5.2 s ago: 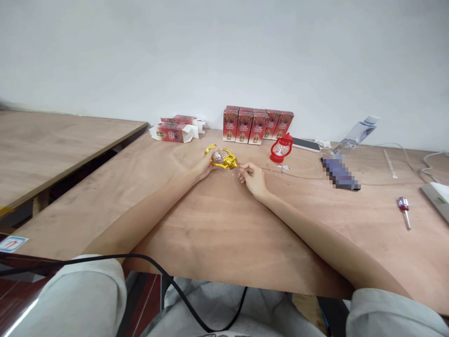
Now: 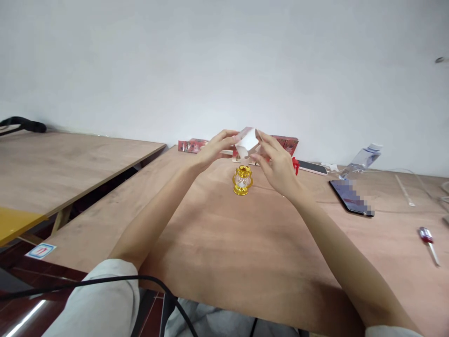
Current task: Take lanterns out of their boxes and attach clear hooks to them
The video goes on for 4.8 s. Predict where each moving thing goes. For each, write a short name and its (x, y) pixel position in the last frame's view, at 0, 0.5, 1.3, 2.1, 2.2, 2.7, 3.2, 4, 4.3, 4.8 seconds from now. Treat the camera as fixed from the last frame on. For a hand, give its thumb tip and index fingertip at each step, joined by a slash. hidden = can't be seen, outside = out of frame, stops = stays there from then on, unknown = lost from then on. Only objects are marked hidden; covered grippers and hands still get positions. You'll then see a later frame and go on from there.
red cardboard lantern box: (243, 143) (244, 143) (254, 147) (243, 160) (245, 158) (247, 156) (245, 156) (246, 160) stops
left hand: (239, 139)/(241, 137) (240, 142)/(242, 135) (254, 160)/(259, 134) (256, 171)/(258, 163) (256, 172)/(259, 162) (257, 164)/(256, 153) (250, 172)/(255, 149) (253, 172)/(255, 154) (253, 174)/(256, 156) (254, 175)/(256, 150)
right hand: (254, 154)/(248, 134) (257, 151)/(247, 137) (273, 149)/(263, 137) (260, 152)/(256, 145) (259, 152)/(257, 146) (256, 153)/(254, 144) (256, 154)/(259, 149) (253, 158)/(258, 151) (251, 159)/(256, 153) (252, 157)/(257, 146)

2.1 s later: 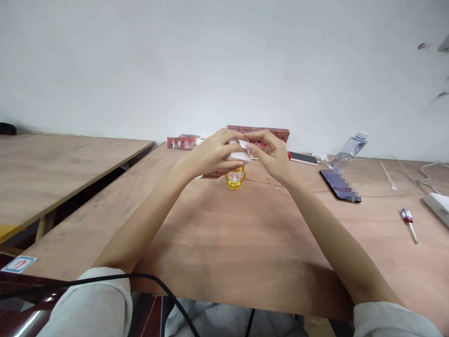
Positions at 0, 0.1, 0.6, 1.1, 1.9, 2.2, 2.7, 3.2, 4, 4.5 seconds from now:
red cardboard lantern box: (233, 154) (235, 153) (237, 150) (235, 150) (236, 155) (237, 156) (238, 153) (246, 156) (244, 154) (221, 137)
left hand: (247, 166)/(248, 156) (247, 166)/(249, 156) (247, 158)/(246, 147) (241, 166)/(244, 142) (244, 167)/(245, 148) (244, 168)/(246, 150) (245, 169)/(246, 143) (251, 172)/(254, 150) (252, 175)/(248, 126) (225, 133)/(217, 122)
right hand: (249, 146)/(245, 138) (249, 145)/(247, 139) (246, 146)/(243, 137) (246, 148)/(249, 142) (243, 151)/(247, 145) (241, 153)/(246, 147) (242, 151)/(247, 140) (264, 147)/(238, 125) (245, 159)/(243, 138) (229, 175)/(225, 153)

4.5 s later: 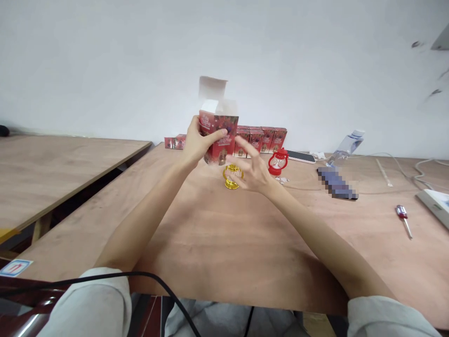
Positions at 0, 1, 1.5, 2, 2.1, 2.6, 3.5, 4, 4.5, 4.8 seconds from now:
gold mini lantern: (233, 176) (231, 178) (255, 142) (249, 146) (246, 146) (246, 147) (244, 151) (239, 157) (237, 162) (238, 163)
red cardboard lantern box: (218, 137) (212, 155) (234, 166) (234, 170) (234, 169) (234, 169) (236, 170) (234, 170) (233, 173) (235, 175)
left hand: (221, 133)/(214, 122) (214, 152)/(198, 124) (236, 172)/(230, 150) (238, 174)/(230, 154) (238, 174)/(230, 154) (238, 173)/(231, 155) (237, 174)/(235, 151) (236, 176)/(244, 148) (235, 174)/(242, 154) (236, 178)/(243, 153)
right hand: (226, 175)/(222, 153) (228, 188)/(224, 166) (259, 137)/(252, 137) (238, 153)/(253, 129) (235, 157)/(250, 130) (235, 158)/(249, 139) (234, 162)/(246, 148) (237, 160)/(241, 158) (256, 150)/(247, 148) (246, 155)/(250, 141)

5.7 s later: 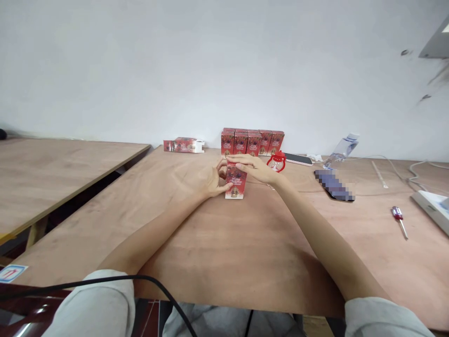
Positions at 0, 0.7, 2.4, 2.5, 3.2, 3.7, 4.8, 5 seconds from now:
red cardboard lantern box: (236, 181) (253, 156) (266, 147) stops
red mini lantern: (277, 163) hidden (240, 176) (232, 184) (217, 166) (221, 169) (236, 183) (237, 183)
bunch of small clear hooks: hidden hidden (277, 183) (277, 183) (255, 188) (239, 192) stops
left hand: (232, 184)/(227, 158) (235, 190)/(234, 179) (244, 196)/(240, 166) (244, 196)/(242, 170) (227, 173)/(216, 163) (226, 176)/(223, 167) (238, 192)/(241, 174) (237, 192)/(241, 174)
right hand: (236, 167)/(225, 158) (249, 153)/(251, 142) (249, 163)/(244, 170) (241, 168)/(237, 175) (260, 186)/(262, 178) (241, 189)/(238, 177) (246, 190)/(245, 190) (241, 187)/(241, 187)

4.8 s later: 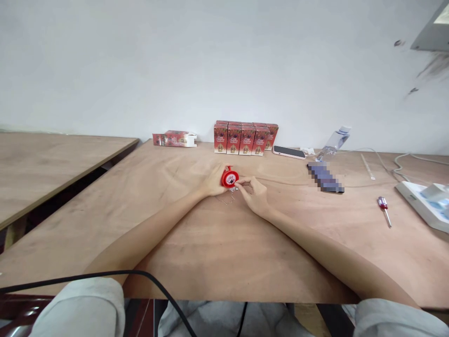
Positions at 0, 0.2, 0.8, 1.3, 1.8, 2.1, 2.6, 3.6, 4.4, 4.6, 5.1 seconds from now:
red mini lantern: (229, 178) (230, 178) (227, 171) (222, 166) stops
dark smartphone with lit screen: (326, 178) (326, 178) (326, 178) (326, 178) (326, 178) (326, 178) (326, 178) (321, 169) (321, 169) (322, 170) (324, 176)
left hand: (232, 187)/(234, 168) (231, 187)/(235, 169) (231, 180)/(228, 162) (226, 176)/(221, 158) stops
right hand: (239, 185)/(239, 185) (234, 182)/(234, 182) (241, 176)/(239, 174) (234, 186)/(234, 178) (240, 189)/(236, 181) (238, 188)/(236, 182) (236, 187)/(236, 181) (320, 181)/(346, 163) (320, 181)/(342, 164) (319, 181)/(345, 166) (295, 177)/(305, 168)

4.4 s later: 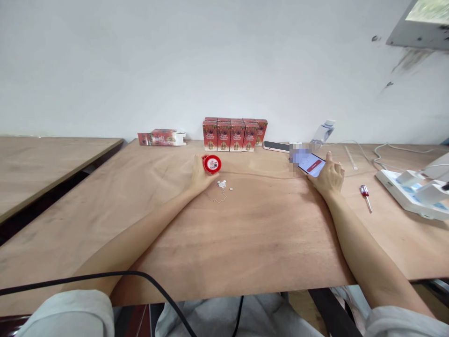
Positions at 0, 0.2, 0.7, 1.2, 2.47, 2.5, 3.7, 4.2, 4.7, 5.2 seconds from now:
red mini lantern: (212, 165) (212, 165) (212, 164) (212, 165) (215, 167) (216, 167) (211, 163) (211, 164) (221, 172) (220, 171)
left hand: (215, 173)/(209, 157) (215, 173)/(209, 157) (215, 173)/(209, 157) (215, 173)/(209, 156) (222, 174)/(214, 159) (222, 174)/(214, 159) (217, 169)/(208, 156) (216, 170)/(211, 156) (224, 178)/(221, 163) (223, 178)/(221, 163)
right hand: (308, 174)/(327, 157) (307, 174)/(330, 158) (284, 172)/(294, 163) (231, 190)/(229, 189) (222, 183)/(221, 185) (223, 182)/(221, 185) (227, 173)/(223, 171) (216, 183)/(220, 185) (224, 173)/(224, 174) (223, 174)/(222, 175)

